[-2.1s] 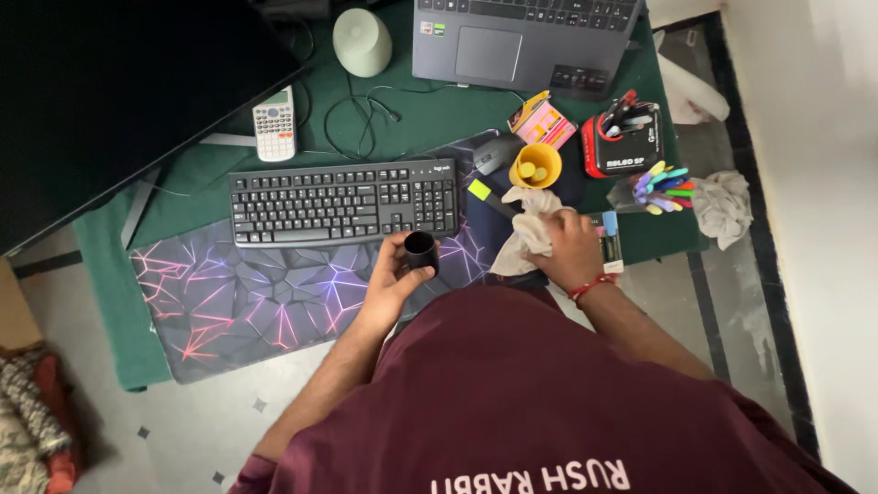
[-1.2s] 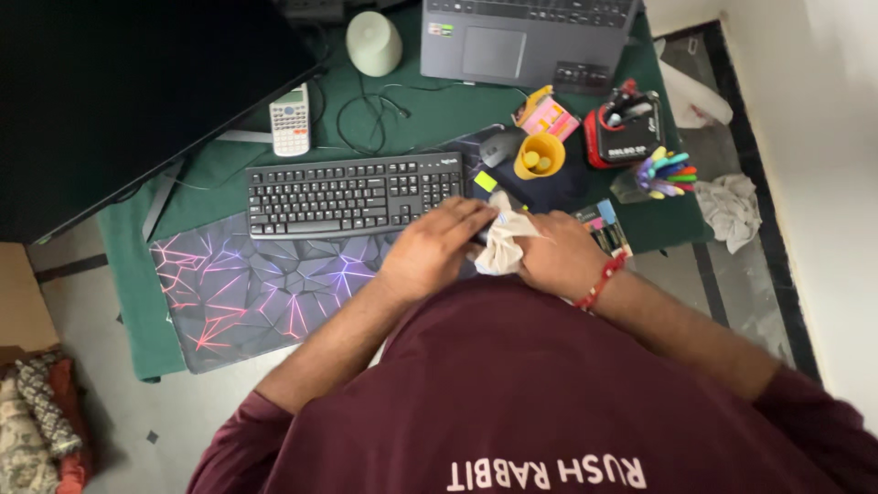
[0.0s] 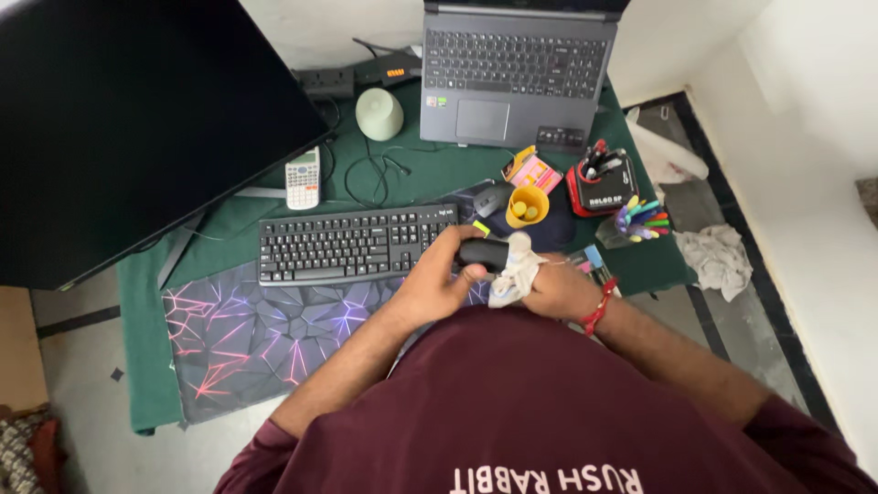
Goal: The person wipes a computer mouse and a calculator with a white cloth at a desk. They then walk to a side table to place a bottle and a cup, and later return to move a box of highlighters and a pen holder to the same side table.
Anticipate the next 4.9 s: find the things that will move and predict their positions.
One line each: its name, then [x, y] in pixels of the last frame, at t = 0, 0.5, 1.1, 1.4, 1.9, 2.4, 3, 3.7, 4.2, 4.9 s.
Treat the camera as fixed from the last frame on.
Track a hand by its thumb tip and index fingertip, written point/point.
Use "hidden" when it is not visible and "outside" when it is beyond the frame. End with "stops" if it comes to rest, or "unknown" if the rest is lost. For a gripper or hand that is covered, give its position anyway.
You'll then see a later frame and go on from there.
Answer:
small black cylindrical cup: [481, 254] [462, 256] [476, 232] hidden hidden hidden hidden [461, 204] [458, 212] [451, 234]
white wiping cloth: [514, 272] [489, 258] [489, 210] [499, 213] [477, 209] [471, 194] [469, 214] [483, 207] [474, 225] [476, 249]
left hand: [484, 271]/[476, 235] [470, 265]/[463, 242] [484, 247]/[481, 212] [463, 224]/[471, 214] [451, 208]/[464, 199] [443, 183]/[456, 182] [441, 191]/[456, 197] [461, 224]/[467, 192] [455, 221]/[450, 210] [433, 231]/[447, 203]
right hand: [508, 289]/[497, 273] [496, 294]/[489, 274] [491, 246]/[481, 212] [502, 255]/[496, 224] [484, 234]/[485, 228] [489, 222]/[483, 210] [493, 227]/[490, 223] [479, 224]/[478, 239] [467, 235]/[466, 250] [469, 272]/[464, 254]

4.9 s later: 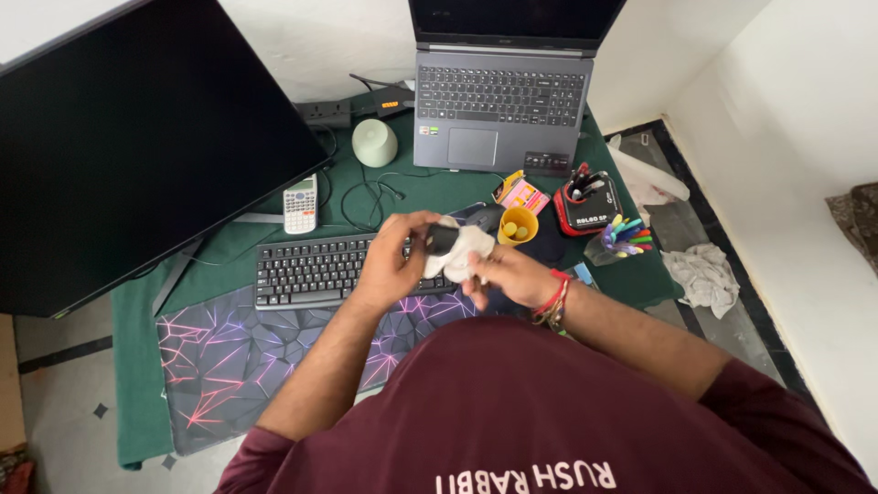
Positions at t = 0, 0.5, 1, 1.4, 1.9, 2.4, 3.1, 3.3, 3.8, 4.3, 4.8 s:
small black cylindrical cup: [440, 240] [437, 263] [440, 277] [442, 256] [400, 237] [423, 240] [404, 312] [411, 316] [422, 303] [435, 288] [435, 288]
white wiping cloth: [464, 254] [457, 270] [456, 268] [465, 271] [510, 248] [460, 244] [535, 290] [541, 294] [564, 308] [564, 308] [493, 271]
yellow and black highlighter: [482, 252] [482, 252] [482, 252] [482, 252] [482, 252] [482, 252] [482, 252] [482, 252] [482, 252] [474, 259] [462, 274]
left hand: [423, 239]/[435, 211] [427, 267]/[436, 255] [435, 274]/[442, 260] [440, 266]/[436, 238] [396, 248]/[389, 228] [420, 258]/[436, 256] [419, 329]/[405, 304] [423, 334]/[415, 307] [450, 298]/[460, 278] [475, 276]/[470, 256] [462, 275]/[466, 257]
right hand: [458, 276]/[454, 259] [461, 291]/[461, 277] [458, 297]/[459, 280] [460, 296]/[457, 282] [525, 252]/[501, 241] [465, 299]/[446, 266] [527, 283]/[535, 280] [536, 288]/[543, 283] [562, 300]/[567, 301] [562, 306]/[561, 298] [478, 280]/[486, 267]

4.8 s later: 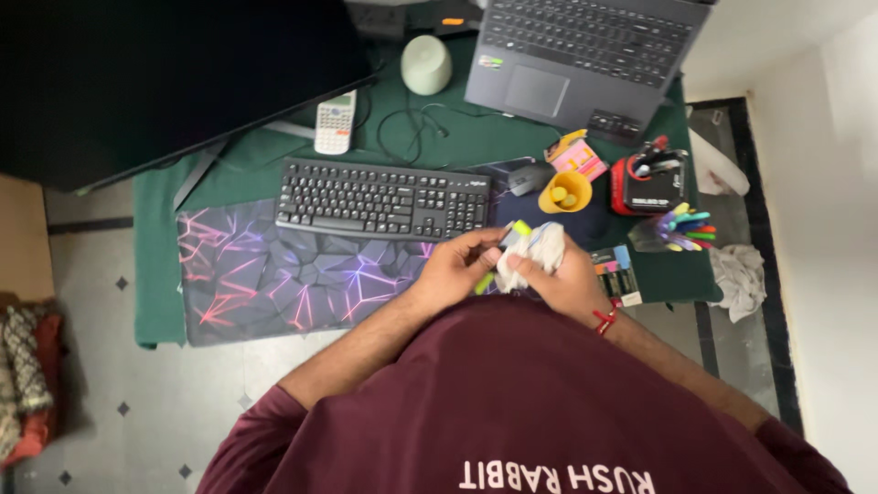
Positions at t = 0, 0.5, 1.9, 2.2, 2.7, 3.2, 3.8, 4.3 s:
small black cylindrical cup: [472, 267] [472, 267] [472, 267] [472, 267] [472, 267] [472, 267] [489, 266] [580, 223]
white wiping cloth: [535, 254] [527, 200] [493, 267] [498, 269] [537, 237] [644, 258] [692, 261] [749, 284]
yellow and black highlighter: [503, 254] [469, 224] [473, 235] [442, 222] [488, 254] [468, 255] [491, 255] [594, 211]
left hand: [500, 253]/[508, 233] [474, 249]/[473, 213] [466, 240]/[466, 243] [415, 210]/[428, 213] [489, 266]/[486, 252] [470, 264]/[461, 247] [491, 283]/[475, 262] [564, 241]/[554, 204]
right hand: [517, 261]/[527, 247] [528, 228]/[520, 206] [490, 276]/[480, 258] [496, 278]/[491, 257] [532, 239]/[529, 220] [647, 255]/[651, 228] [698, 262]/[712, 232] [749, 288]/[760, 263]

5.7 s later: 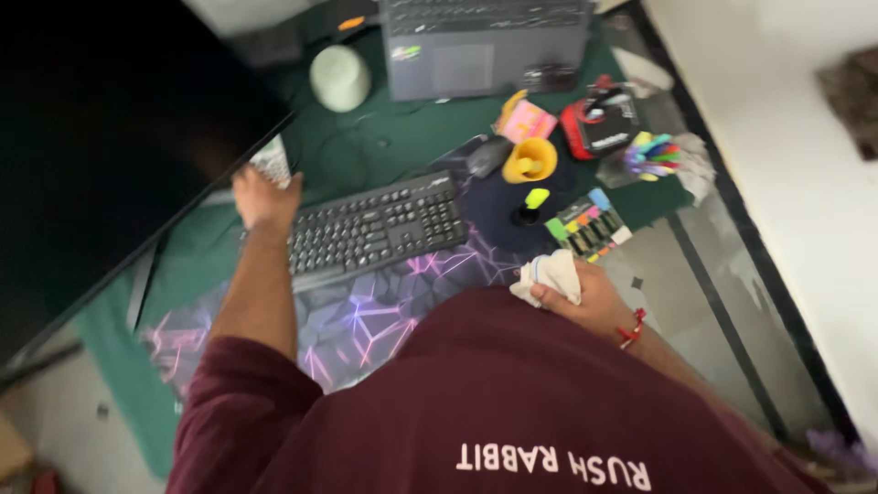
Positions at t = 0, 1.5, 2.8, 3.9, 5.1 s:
white wiping cloth: [547, 277] [575, 353] [506, 402] [555, 336] [656, 317]
white calculator with blue back: [269, 162] [617, 404] [503, 378] [569, 341] [570, 323]
left hand: [300, 176]/[244, 159] [576, 405]/[547, 327] [446, 347]/[505, 348] [491, 301]/[537, 283] [544, 310]/[492, 256]
right hand: [538, 289]/[540, 279] [588, 370]/[581, 350] [537, 419]/[511, 405] [565, 364]/[560, 349] [649, 342]/[652, 316]

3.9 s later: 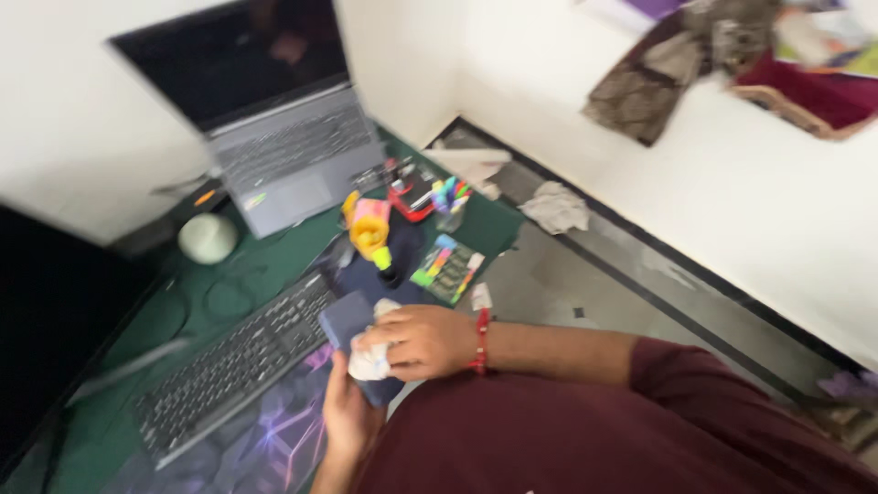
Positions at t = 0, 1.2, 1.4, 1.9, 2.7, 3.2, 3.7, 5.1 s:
white wiping cloth: [372, 351] [401, 299] [408, 287] [393, 346] [406, 339] [425, 331] [395, 370] [427, 349]
white calculator with blue back: [357, 340] [358, 345] [374, 336] [410, 361] [412, 376] [407, 377] [404, 359] [395, 368]
left hand: [336, 353]/[374, 328] [392, 348]/[336, 322] [371, 353]/[370, 324] [375, 372]/[431, 355] [382, 389]/[423, 359] [384, 409]/[423, 359] [368, 373]/[415, 347] [355, 385]/[407, 348]
right hand: [389, 371]/[379, 361] [412, 319]/[391, 297] [410, 301]/[396, 278] [407, 353]/[386, 338] [406, 336]/[384, 324] [414, 324]/[395, 311] [416, 377]/[384, 370] [426, 330]/[397, 327]

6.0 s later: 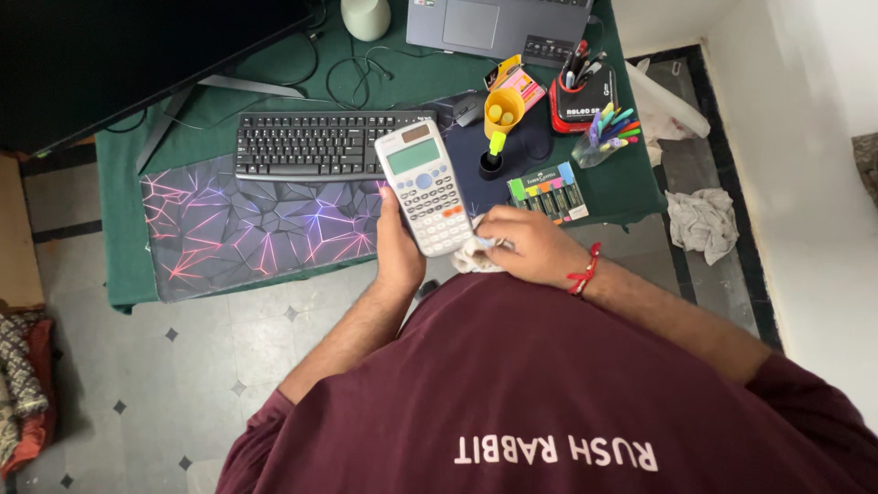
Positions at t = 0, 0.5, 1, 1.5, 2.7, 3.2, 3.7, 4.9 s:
white wiping cloth: [479, 252] [489, 232] [485, 198] [473, 184] [447, 229] [459, 203] [441, 229] [456, 176]
white calculator with blue back: [424, 188] [463, 220] [454, 210] [461, 202] [459, 218] [452, 216] [455, 203] [453, 215]
left hand: [379, 191]/[425, 179] [454, 195]/[482, 170] [430, 182]/[486, 185] [429, 174]/[483, 171] [426, 200]/[471, 198] [416, 199]/[463, 195] [420, 189]/[464, 191] [420, 198]/[472, 205]
right hand: [488, 246]/[483, 230] [489, 224]/[481, 204] [479, 208]/[473, 174] [472, 214]/[460, 173] [456, 260]/[427, 229] [463, 230]/[467, 184] [465, 250]/[456, 229] [461, 225]/[446, 174]

